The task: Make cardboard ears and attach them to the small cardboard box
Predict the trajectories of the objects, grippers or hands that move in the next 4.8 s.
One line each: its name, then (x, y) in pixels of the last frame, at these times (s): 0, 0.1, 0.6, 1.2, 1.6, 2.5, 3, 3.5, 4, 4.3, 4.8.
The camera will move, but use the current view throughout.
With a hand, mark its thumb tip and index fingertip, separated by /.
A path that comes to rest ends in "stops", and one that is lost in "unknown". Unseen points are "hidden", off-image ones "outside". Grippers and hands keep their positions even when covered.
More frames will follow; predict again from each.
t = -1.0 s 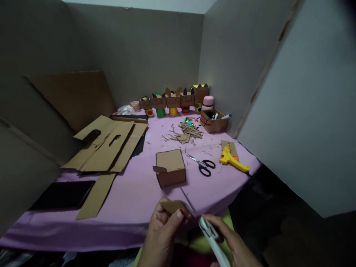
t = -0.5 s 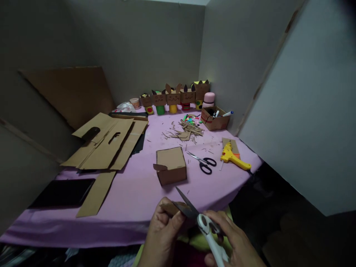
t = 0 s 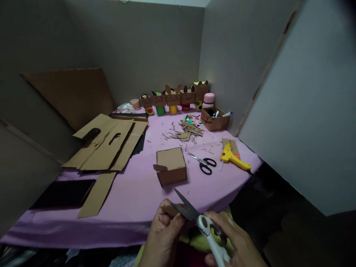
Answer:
white-handled scissors: (202, 222) (202, 222) (202, 223) (202, 223) (203, 224) (204, 225) (205, 224) (213, 178) (200, 146) stops
oval cardboard ear: (171, 211) (171, 211) (170, 211) (171, 213) (171, 213) (172, 213) (175, 212) (177, 201) (179, 184) (186, 187) (186, 157)
left hand: (186, 213)/(175, 218) (187, 212)/(175, 218) (188, 212)/(178, 217) (187, 215)/(177, 220) (187, 216)/(177, 222) (186, 220)/(181, 220) (188, 219)/(180, 221) (186, 203)/(183, 208) (187, 189)/(186, 191) (193, 191)/(188, 197) (178, 186)/(177, 187)
right hand: (209, 255)/(203, 216) (209, 256)/(203, 216) (210, 256)/(203, 217) (212, 257)/(203, 218) (212, 259)/(203, 221) (217, 256)/(207, 219) (216, 257)/(206, 220) (219, 195)/(214, 179) (205, 154)/(202, 150) (185, 175)/(184, 182) (188, 156)/(186, 158)

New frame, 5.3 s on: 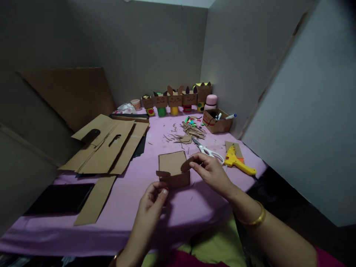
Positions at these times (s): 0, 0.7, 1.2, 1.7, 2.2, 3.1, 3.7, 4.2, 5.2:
oval cardboard ear: (187, 165) (186, 166) (186, 165) (186, 165) (190, 162) (199, 168) (195, 177) (188, 178) (185, 183)
oval cardboard ear: (163, 174) (163, 174) (163, 174) (163, 174) (163, 174) (197, 189) (188, 191) (173, 182) (159, 185)
left hand: (170, 188)/(166, 186) (170, 185)/(159, 182) (169, 185)/(159, 183) (172, 180)/(153, 161) (169, 180)/(154, 165) (195, 198)/(199, 189) (179, 187)/(184, 188) (173, 181)/(167, 178) (155, 179)/(160, 172)
right hand: (189, 164)/(184, 167) (188, 164)/(185, 167) (188, 164)/(185, 168) (186, 164)/(184, 169) (191, 159)/(194, 168) (199, 165)/(202, 171) (197, 173)/(196, 179) (187, 177)/(189, 178) (185, 182)/(184, 185)

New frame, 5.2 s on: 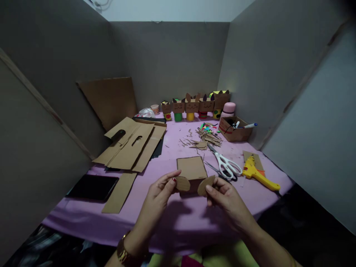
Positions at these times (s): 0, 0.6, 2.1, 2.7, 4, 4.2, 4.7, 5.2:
oval cardboard ear: (205, 186) (207, 168) (207, 168) (207, 167) (208, 168) (207, 168) (207, 167) (205, 169)
oval cardboard ear: (182, 184) (183, 173) (182, 172) (180, 171) (184, 175) stops
left hand: (177, 178)/(181, 172) (178, 169)/(181, 165) (180, 173)/(181, 160) (180, 172)/(178, 161) (181, 177)/(186, 180) (179, 176)/(186, 182) (180, 174)/(186, 181) (181, 174)/(187, 182)
right hand: (205, 185)/(204, 188) (206, 167)/(208, 171) (207, 167)/(208, 171) (207, 167)/(207, 171) (207, 167)/(208, 171) (207, 167)/(207, 170) (207, 167)/(207, 170) (204, 170)/(201, 173)

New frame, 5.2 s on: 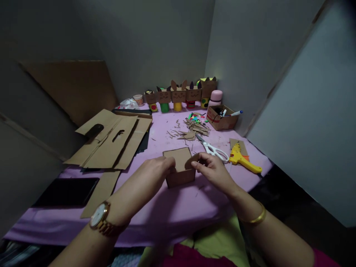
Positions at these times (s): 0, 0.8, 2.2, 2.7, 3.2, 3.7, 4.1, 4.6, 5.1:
oval cardboard ear: (172, 170) (172, 170) (172, 170) (172, 171) (169, 169) (167, 166) (167, 164) (165, 162) (165, 161)
left hand: (166, 169)/(172, 176) (168, 170)/(174, 165) (169, 171)/(171, 176) (169, 172)/(173, 177) (166, 172)/(167, 147) (166, 174)/(160, 148) (165, 171)/(170, 160) (164, 168)/(170, 163) (165, 166)/(168, 161)
right hand: (191, 163)/(188, 165) (191, 163)/(190, 168) (191, 164)/(189, 167) (190, 164)/(189, 167) (191, 164)/(193, 169) (192, 163)/(191, 167) (192, 163)/(190, 166) (191, 162)/(197, 168) (189, 158)/(193, 164)

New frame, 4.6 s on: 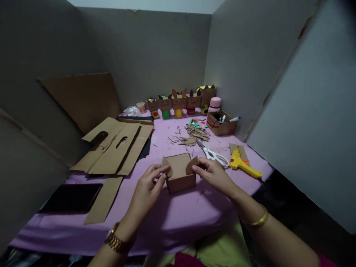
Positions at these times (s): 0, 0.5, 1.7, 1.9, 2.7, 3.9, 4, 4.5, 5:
oval cardboard ear: (191, 166) (190, 163) (186, 162) (184, 162) (181, 160) stops
oval cardboard ear: (167, 168) (167, 166) (171, 165) (168, 158) stops
left hand: (166, 173)/(171, 168) (166, 172)/(169, 166) (174, 178)/(174, 159) (175, 178)/(171, 156) (174, 176)/(164, 154) (166, 173)/(161, 154) (165, 171)/(160, 153) (158, 165)/(156, 153) (157, 165)/(155, 154)
right hand: (192, 167)/(197, 173) (190, 164)/(194, 169) (186, 163)/(187, 161) (186, 163)/(187, 160) (241, 167)/(243, 160) (211, 164)/(208, 162) (214, 162)/(211, 160) (217, 166)/(213, 166) (213, 160)/(214, 158)

